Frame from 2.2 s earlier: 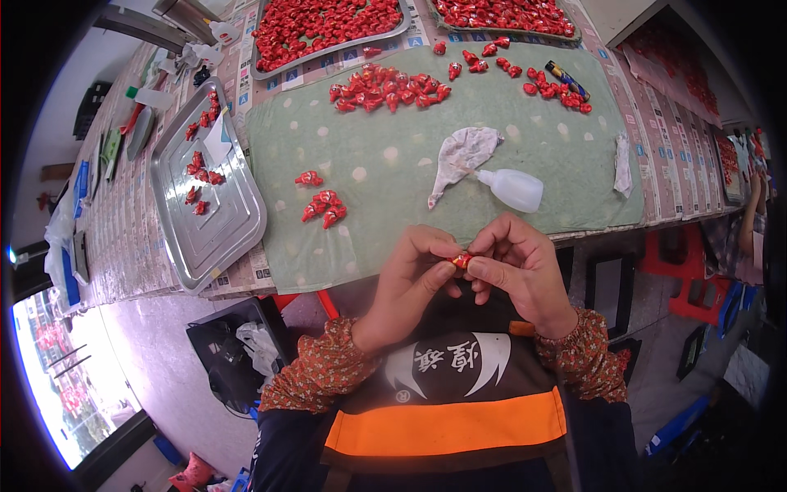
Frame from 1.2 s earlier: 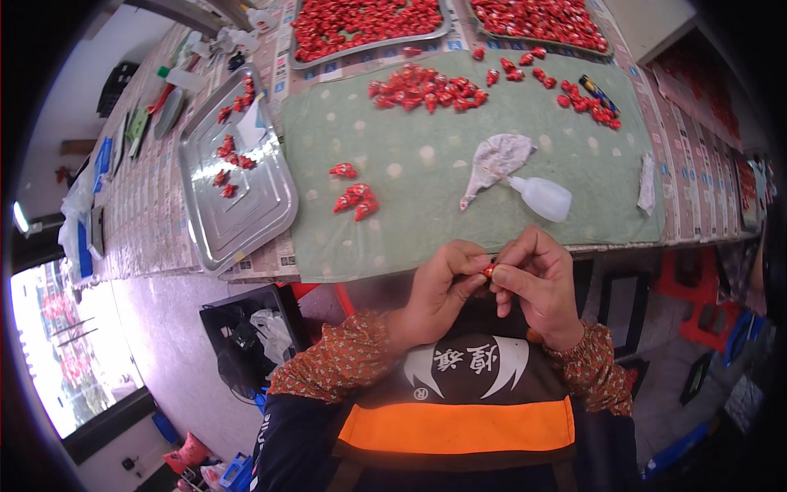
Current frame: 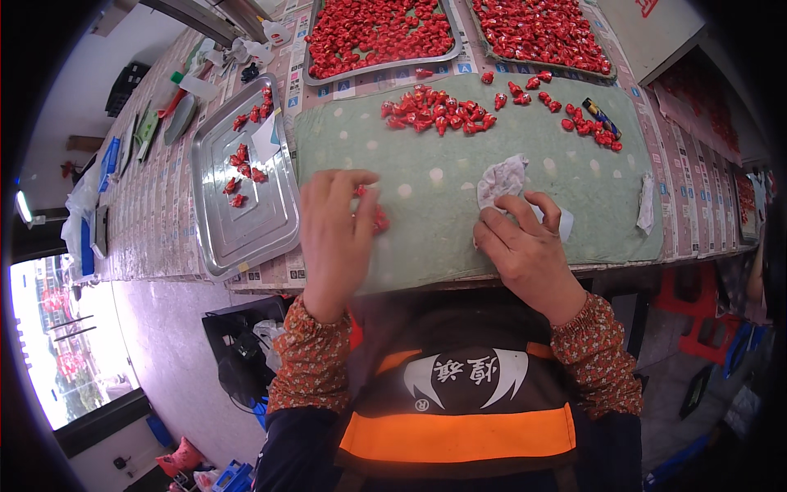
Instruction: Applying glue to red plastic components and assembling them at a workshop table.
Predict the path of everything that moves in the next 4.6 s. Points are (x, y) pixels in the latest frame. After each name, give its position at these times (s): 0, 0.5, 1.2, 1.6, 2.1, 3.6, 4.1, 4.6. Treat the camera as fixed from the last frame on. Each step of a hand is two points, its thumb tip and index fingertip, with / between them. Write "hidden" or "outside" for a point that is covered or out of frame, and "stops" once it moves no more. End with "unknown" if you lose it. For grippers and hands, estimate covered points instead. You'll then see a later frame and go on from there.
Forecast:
translucent glue bottle: (556, 221) (560, 225) (564, 230) (555, 256) (541, 267) (528, 308) stops
stained white rag: (502, 183) (502, 212) stops
red plastic cone: hidden hidden (465, 179) (462, 225) (458, 237) (462, 259) stops
left hand: (370, 195)/(368, 182) (463, 133)/(464, 120) (452, 176)/(465, 179) (448, 218)/(468, 210) (454, 242)/(468, 221) (449, 257)/(464, 254) stops
right hand: (493, 245)/(486, 233) (533, 247)/(521, 222) (551, 244)/(557, 197) (541, 268)/(550, 224) (528, 282)/(536, 244) (508, 314)/(519, 290) (506, 312)/(518, 288) (508, 307)/(520, 283)

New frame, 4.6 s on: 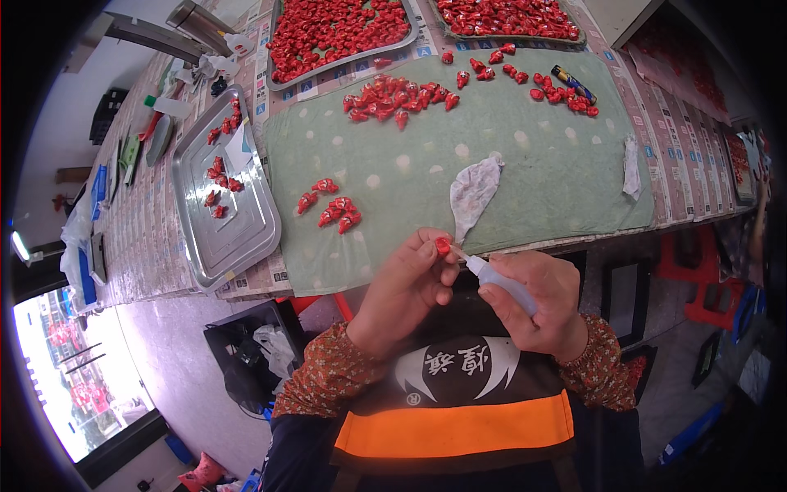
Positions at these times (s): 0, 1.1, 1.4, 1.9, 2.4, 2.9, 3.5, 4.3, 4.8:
translucent glue bottle: (505, 285) (505, 293) (500, 293) (524, 213) (525, 198) stops
red plastic cone: (443, 246) (434, 246) (435, 245) (433, 242) (438, 237) (446, 236) (464, 232) (465, 249) (467, 261)
small red plastic cap: hidden hidden hidden hidden hidden (569, 100) (482, 237) (475, 247) (479, 260)
left hand: (428, 245)/(441, 246) (425, 247)/(430, 233) (420, 245)/(432, 233) (416, 237)/(433, 235) (417, 231)/(433, 233) (432, 230)/(443, 231) (451, 231)/(461, 224) (459, 254)/(461, 241) (460, 265)/(464, 250)
right hand: (489, 290)/(496, 264) (488, 297)/(496, 271) (484, 297)/(492, 271) (513, 219)/(524, 195) (577, 134)/(580, 126) (571, 110)/(575, 102) (499, 247)/(503, 231) (485, 256)/(488, 250) (487, 266)/(492, 253)

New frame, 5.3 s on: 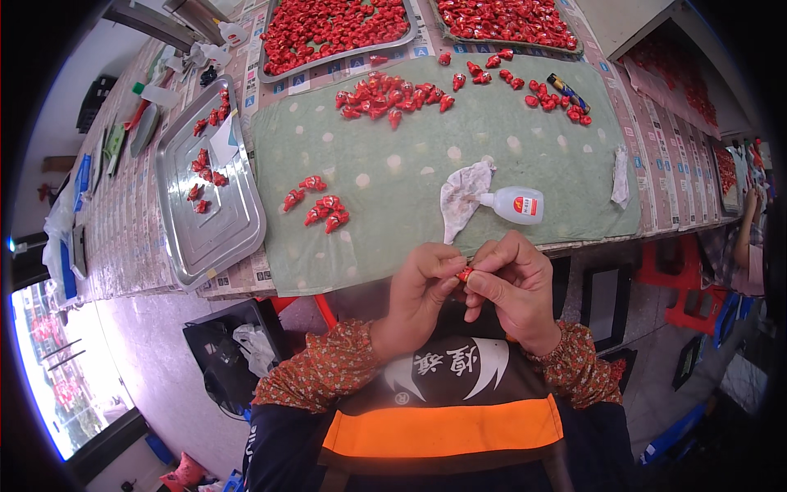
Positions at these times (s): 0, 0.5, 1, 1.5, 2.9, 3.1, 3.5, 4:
translucent glue bottle: (516, 204) (516, 204) (516, 204) (516, 204) (536, 211) (545, 228) (528, 273) (517, 282)
red plastic cone: (462, 274) (461, 272) (340, 200) (295, 198) (302, 206) stops
small red plastic cap: (469, 274) (467, 270) (356, 201) (301, 207) hidden hidden hidden hidden
red plastic cone: hidden hidden hidden hidden (425, 142) (420, 181) (424, 220) (423, 224)
left hand: (450, 281)/(457, 267) (451, 280)/(456, 263) (341, 207)/(340, 195) (293, 199)/(285, 190) (426, 149)/(423, 142) (419, 185)/(428, 176) (409, 213)/(430, 211) (405, 218)/(428, 216)
right hand: (475, 277)/(487, 272) (474, 275)/(485, 269) (477, 252)/(479, 241) (473, 234)/(456, 212) (529, 226)/(527, 183) (533, 242)/(534, 196) (506, 281)/(521, 243) (492, 290)/(508, 257)

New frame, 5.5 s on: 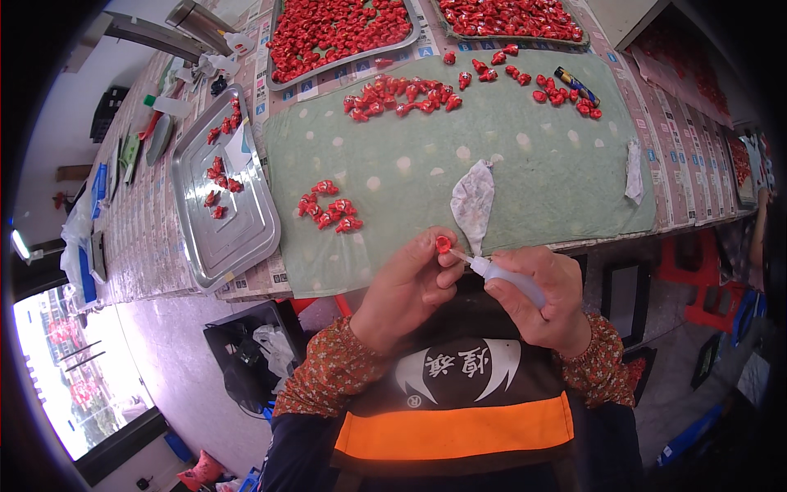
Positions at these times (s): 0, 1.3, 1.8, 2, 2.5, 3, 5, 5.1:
translucent glue bottle: (512, 283) (511, 278) (510, 280) (512, 277) (538, 228) (529, 207) stops
red plastic cone: (443, 244) (443, 238) (440, 239) (442, 241) (438, 240) (434, 240) (471, 257) (471, 255)
left hand: (425, 235)/(446, 242) (425, 233)/(441, 238) (422, 233)/(436, 227) (424, 237)/(436, 229) (421, 231)/(437, 232) (415, 229)/(435, 234) (455, 258)/(459, 249) (455, 257)/(459, 248)
right hand: (491, 287)/(499, 262) (494, 280)/(503, 258) (491, 286)/(500, 263) (492, 283)/(502, 259) (521, 238)/(533, 211) (548, 173)/(555, 162) (486, 270)/(490, 262) (486, 269)/(491, 259)

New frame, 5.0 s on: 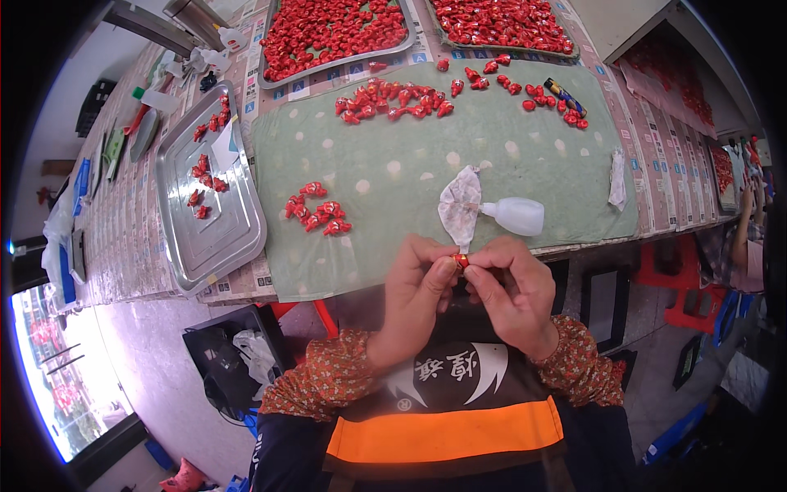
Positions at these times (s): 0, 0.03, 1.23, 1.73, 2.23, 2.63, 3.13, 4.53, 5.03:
red plastic cone: (459, 261) (459, 260) (448, 381) (512, 362) (511, 366) (489, 370) (489, 365) (449, 362) (447, 354)
small red plastic cap: (466, 262) (467, 261) hidden hidden hidden hidden (495, 364) hidden hidden
left hand: (443, 262)/(447, 254) (443, 261)/(447, 253) (436, 393)/(417, 362) (504, 373)/(472, 339) (497, 374)/(466, 338) (474, 378)/(448, 344) (478, 368)/(484, 355) (443, 372)/(439, 358) (440, 366)/(429, 357)
right hand: (473, 274)/(478, 266) (474, 273)/(479, 263) (467, 396)/(481, 382) (526, 376)/(542, 370) (530, 379)/(547, 373) (510, 392)/(520, 385) (494, 377)/(516, 369) (445, 369)/(475, 353) (447, 357)/(475, 338)

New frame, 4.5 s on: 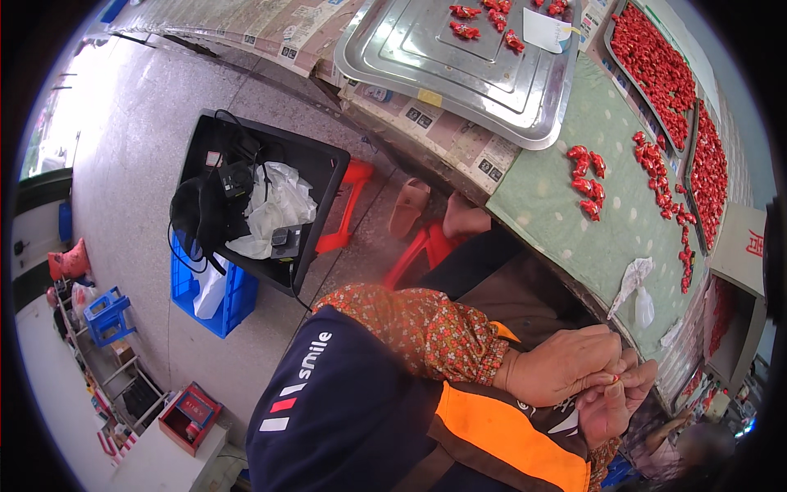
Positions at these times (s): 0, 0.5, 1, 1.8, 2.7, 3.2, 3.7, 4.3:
red plastic cone: (612, 379) (614, 372) (612, 358) (603, 325) (609, 330) (603, 328) (596, 327) (602, 328)
left hand: (607, 384)/(601, 371) (606, 378)/(598, 367) (605, 365)/(602, 353) (584, 319)/(605, 298) (449, 202)/(433, 177) (458, 214)/(450, 198) (441, 216)/(446, 207) (573, 319)/(582, 296)
right hand: (617, 383)/(626, 381) (619, 375)/(626, 371) (619, 359)/(627, 354) (620, 333)/(620, 326) (624, 334)/(622, 327) (619, 333)/(618, 326) (617, 331)/(616, 328) (614, 344)/(611, 341)

